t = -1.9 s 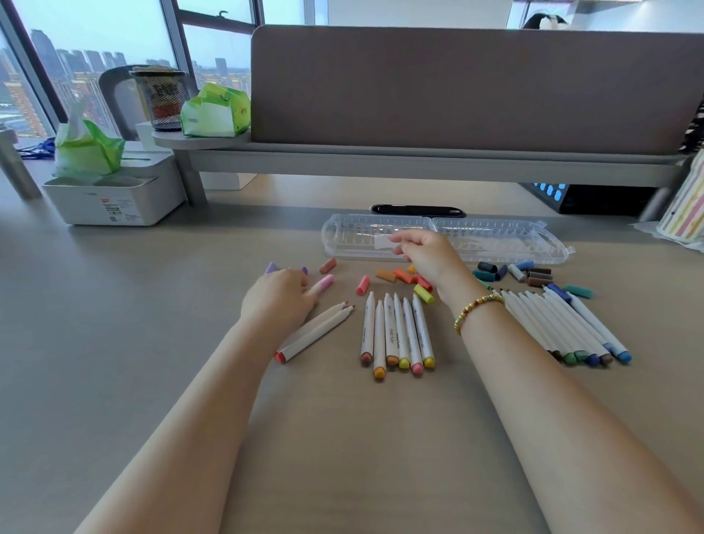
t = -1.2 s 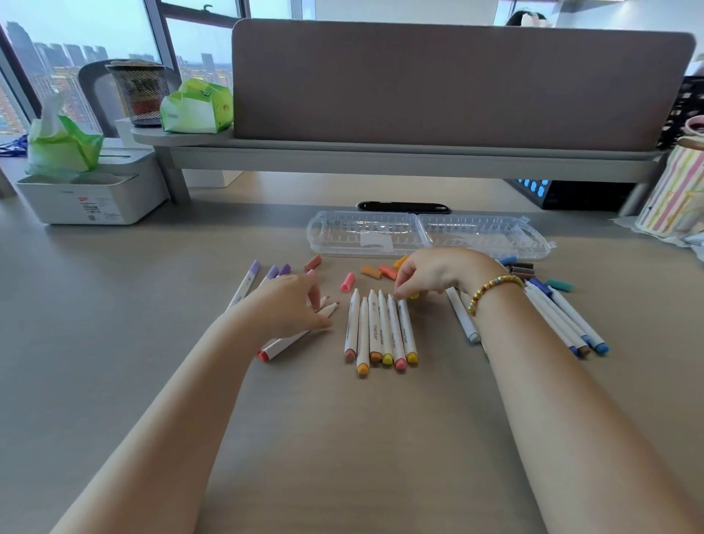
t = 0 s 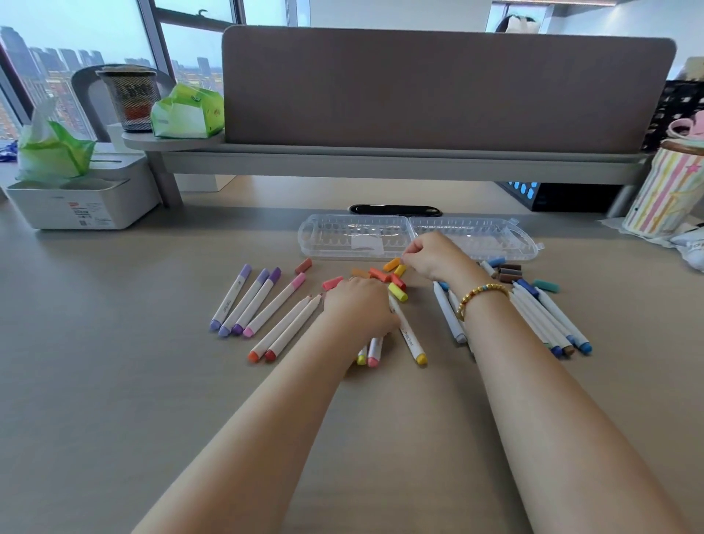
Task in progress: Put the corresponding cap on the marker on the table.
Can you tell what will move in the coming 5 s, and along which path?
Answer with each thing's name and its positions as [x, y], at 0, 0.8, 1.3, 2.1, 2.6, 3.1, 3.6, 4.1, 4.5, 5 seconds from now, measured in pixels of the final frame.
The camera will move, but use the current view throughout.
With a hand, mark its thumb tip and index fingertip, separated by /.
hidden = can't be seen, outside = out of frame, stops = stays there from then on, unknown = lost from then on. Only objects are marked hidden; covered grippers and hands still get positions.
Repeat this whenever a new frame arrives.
coral pink marker: [376, 347] [275, 271] [312, 282] [296, 272] [279, 293] [267, 319] [267, 319] [267, 319] hidden hidden
coral pink cap: [332, 283] [330, 285] [342, 250] [322, 247] [295, 280] stops
red-orange marker: [285, 328] [285, 328] [285, 328] [285, 328] [285, 328] [285, 328] [296, 320] [301, 282] [312, 278] [325, 292]
red-orange cap: [378, 274] [378, 274] [378, 274] [378, 274] [378, 274] [378, 274] [378, 274] [373, 275] [362, 244] [363, 245]
left hand: [392, 310]/[373, 312] [285, 254]/[305, 267] [322, 277]/[328, 284] [314, 257]/[324, 276] [295, 275]/[283, 289] [303, 300]/[294, 299] [314, 302]/[291, 322] [311, 259]/[309, 284] [320, 259]/[330, 269] [338, 275]/[356, 289]
right hand: [402, 254]/[400, 260] [332, 280]/[337, 276] [355, 244]/[338, 249] [334, 234]/[316, 228] [370, 239]/[356, 228] [370, 256]/[357, 253] [394, 267]/[390, 264] [374, 271]/[383, 267] [372, 239]/[364, 242] [374, 234]/[360, 238]

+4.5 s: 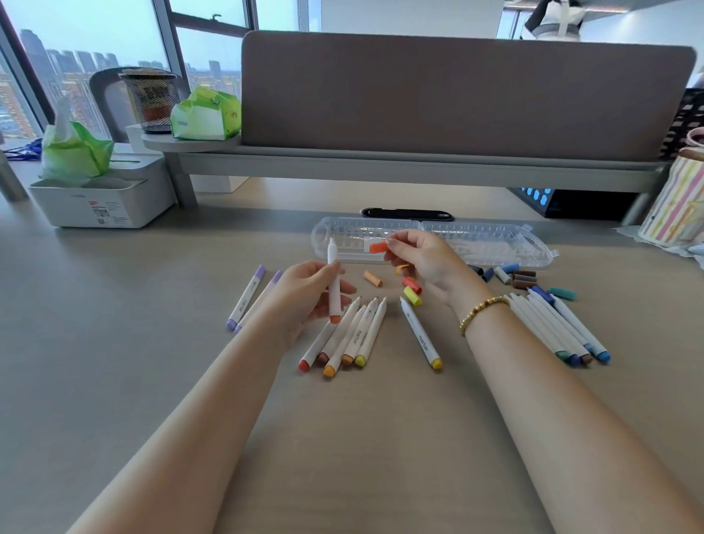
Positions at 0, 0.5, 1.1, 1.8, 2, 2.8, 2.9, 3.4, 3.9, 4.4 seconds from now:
red-orange marker: [333, 281] [346, 295] [337, 277] [322, 297] [319, 300] [305, 320] [303, 322] [294, 335] stops
red-orange cap: [378, 248] [379, 249] [356, 249] [337, 281] [334, 287] [321, 283] stops
red marker: [319, 342] [319, 342] [319, 342] [319, 342] [319, 342] [326, 333] [325, 333] [334, 293] [331, 295] [340, 298]
red cap: [412, 285] [412, 285] [412, 285] [412, 285] [412, 285] [409, 283] [409, 283] [389, 250] [378, 251] [377, 256]
left hand: [337, 262]/[347, 272] [354, 278]/[372, 292] [340, 269]/[354, 285] [330, 277]/[315, 304] [320, 287]/[312, 280] [344, 309]/[321, 312] [340, 311]/[320, 319] [337, 271]/[345, 287] [341, 277]/[349, 290] [352, 279]/[356, 290]
right hand: [388, 243]/[380, 246] [390, 237]/[376, 242] [371, 245]/[354, 235] [412, 249]/[391, 241] [412, 256]/[392, 252] [410, 282]/[414, 291] [412, 278]/[422, 287] [386, 247]/[383, 254] [382, 254]/[364, 253] [381, 251]/[372, 255]

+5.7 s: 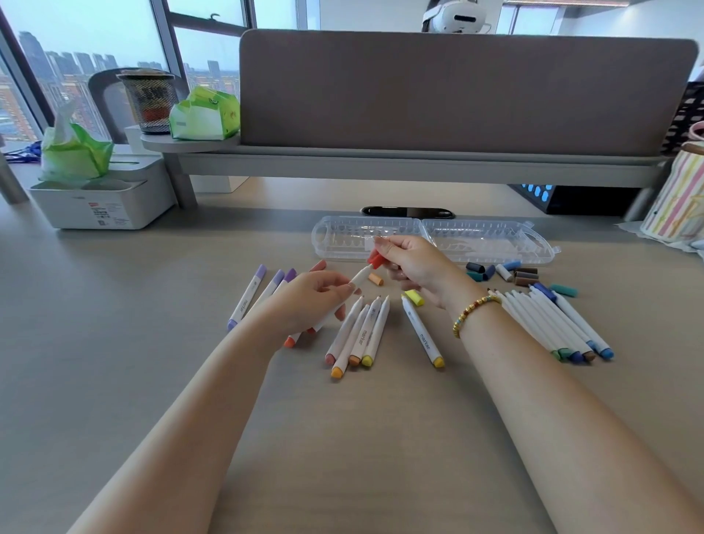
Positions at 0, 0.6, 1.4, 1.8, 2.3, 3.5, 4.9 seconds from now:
red marker: [342, 295] [335, 284] [317, 311] stops
red cap: [376, 259] [349, 254] [336, 282] stops
reddish-brown marker: [344, 330] [344, 330] [345, 330] [352, 315] [291, 257] [344, 279] [351, 281]
reddish-brown cap: [319, 266] [319, 266] [319, 266] [319, 266] [319, 266] [394, 245] [374, 263]
left hand: [353, 279]/[361, 290] [339, 273]/[337, 298] [357, 317]/[338, 319] [351, 316]/[333, 330] [299, 254]/[303, 271] [352, 270]/[353, 294] [358, 276]/[348, 304]
right hand: [374, 237]/[366, 260] [367, 248]/[352, 241] [410, 251]/[396, 250] [410, 255]/[399, 255] [335, 251]/[324, 245] [402, 239]/[386, 249] [378, 244]/[362, 255]

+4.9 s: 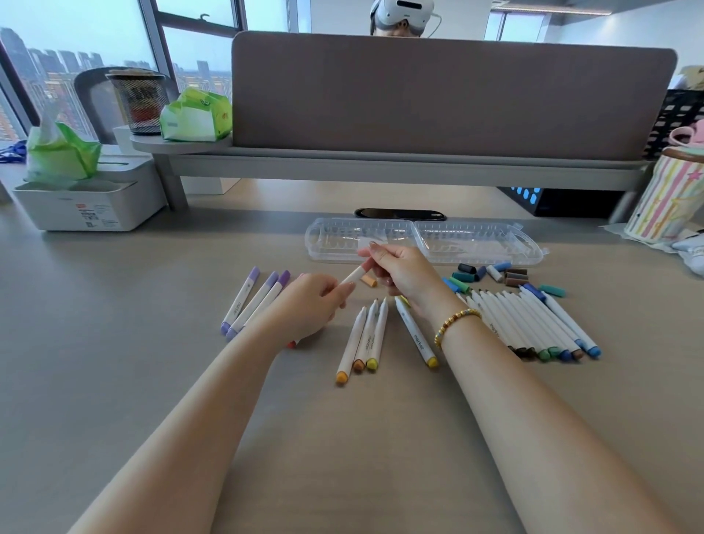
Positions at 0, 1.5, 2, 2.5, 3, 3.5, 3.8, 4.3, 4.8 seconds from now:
reddish-brown marker: [345, 283] [326, 324] stops
reddish-brown cap: [368, 264] [344, 291] stops
orange marker: [351, 345] [353, 345] [350, 320] [350, 294] [360, 291] [368, 298] stops
orange cap: [400, 268] [400, 268] [400, 268] [400, 268] [400, 268] [400, 268] [400, 268] [399, 269] [410, 253]
golden yellow cap: [411, 269] [411, 269] hidden hidden hidden [415, 273] [416, 274] [417, 277] [418, 281]
tan cap: [368, 281] [368, 281] [368, 281] [368, 271] [410, 288] stops
left hand: [352, 277]/[343, 306] [367, 326]/[341, 335] [358, 309]/[340, 318] [355, 284]/[344, 298] [365, 278]/[365, 293] [370, 286]/[368, 291] [372, 286]/[370, 292] [368, 281]/[373, 291] [380, 277]/[378, 294]
right hand: [372, 245]/[356, 257] [424, 256]/[414, 254] [402, 268]/[396, 265] [368, 270]/[374, 270] [405, 279]/[403, 281] [410, 270]/[405, 265] [408, 273]/[410, 270] [406, 264]/[402, 260] [411, 245]/[406, 245]

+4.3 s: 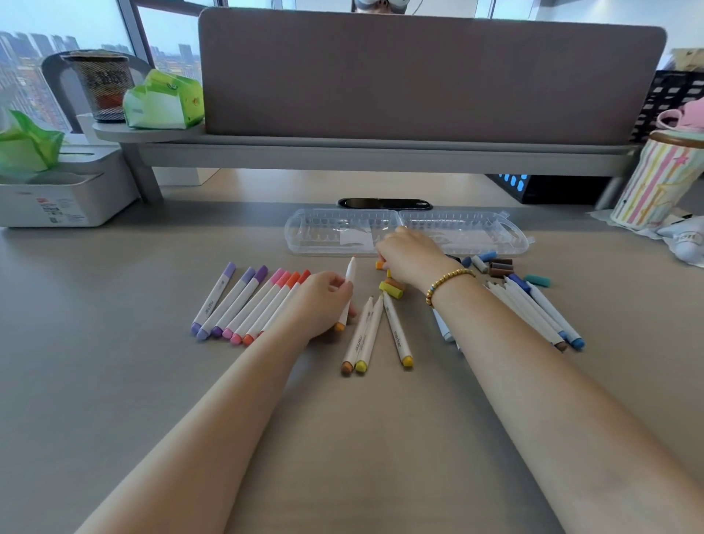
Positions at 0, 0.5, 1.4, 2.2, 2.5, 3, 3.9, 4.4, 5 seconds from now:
orange marker: [345, 294] [349, 292] [359, 276] [336, 297] [331, 309] [320, 332] stops
orange cap: [381, 262] [391, 245] [373, 249] [343, 280] [344, 281] [346, 282] hidden hidden hidden
golden yellow marker: [397, 329] [397, 329] [397, 329] [397, 329] [400, 338] [391, 318] [363, 286] [359, 282] [356, 278]
golden yellow cap: [398, 271] [399, 275] [399, 275] [399, 275] [399, 275] [399, 275] [399, 275] [395, 274] [399, 236]
lemon yellow cap: [391, 290] [391, 290] [391, 290] [391, 290] [391, 290] [400, 288] [404, 264] [408, 301] [408, 301]
left hand: [348, 276]/[353, 286] [359, 271]/[358, 288] [364, 264]/[368, 291] [344, 288]/[326, 281] [400, 305]/[386, 305] [390, 315]/[373, 321] [362, 279]/[363, 295] [368, 279]/[372, 289] [363, 261]/[362, 282]
right hand: [389, 256]/[384, 252] [392, 237]/[387, 236] [381, 238]/[368, 240] [401, 280]/[393, 279] [389, 284]/[387, 281] [403, 288]/[405, 285] [401, 266]/[397, 260] [396, 269]/[389, 264] [399, 226]/[393, 224]

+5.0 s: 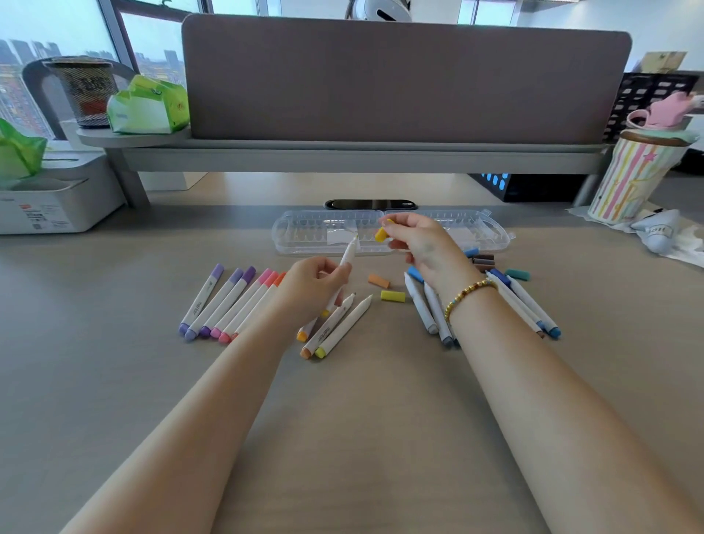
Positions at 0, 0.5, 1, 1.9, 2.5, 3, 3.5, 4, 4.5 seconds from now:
golden yellow marker: [341, 275] [347, 271] [346, 274] hidden hidden hidden hidden hidden [329, 292]
golden yellow cap: [382, 233] [381, 232] [357, 242] [345, 263] [336, 279] stops
lemon yellow marker: [344, 326] [344, 326] [344, 326] [344, 326] [345, 306] [349, 292] [348, 284] [349, 270] [334, 298]
lemon yellow cap: [393, 296] [393, 296] [393, 296] [393, 296] [392, 269] [385, 249] [365, 248] [356, 244] [346, 285]
left hand: [348, 258]/[348, 279] [357, 262]/[354, 282] [354, 257]/[356, 291] [362, 292]/[343, 294] [355, 294]/[337, 306] [363, 271]/[366, 288] [359, 263]/[358, 296] [353, 258]/[347, 287] [340, 292]/[320, 296]
right hand: [382, 225]/[377, 222] [386, 226]/[376, 223] [363, 232]/[350, 233] [391, 284]/[388, 281] [387, 270]/[392, 275] [387, 245]/[381, 241] [370, 243]/[358, 242] [363, 232]/[350, 234] [386, 246]/[372, 251]

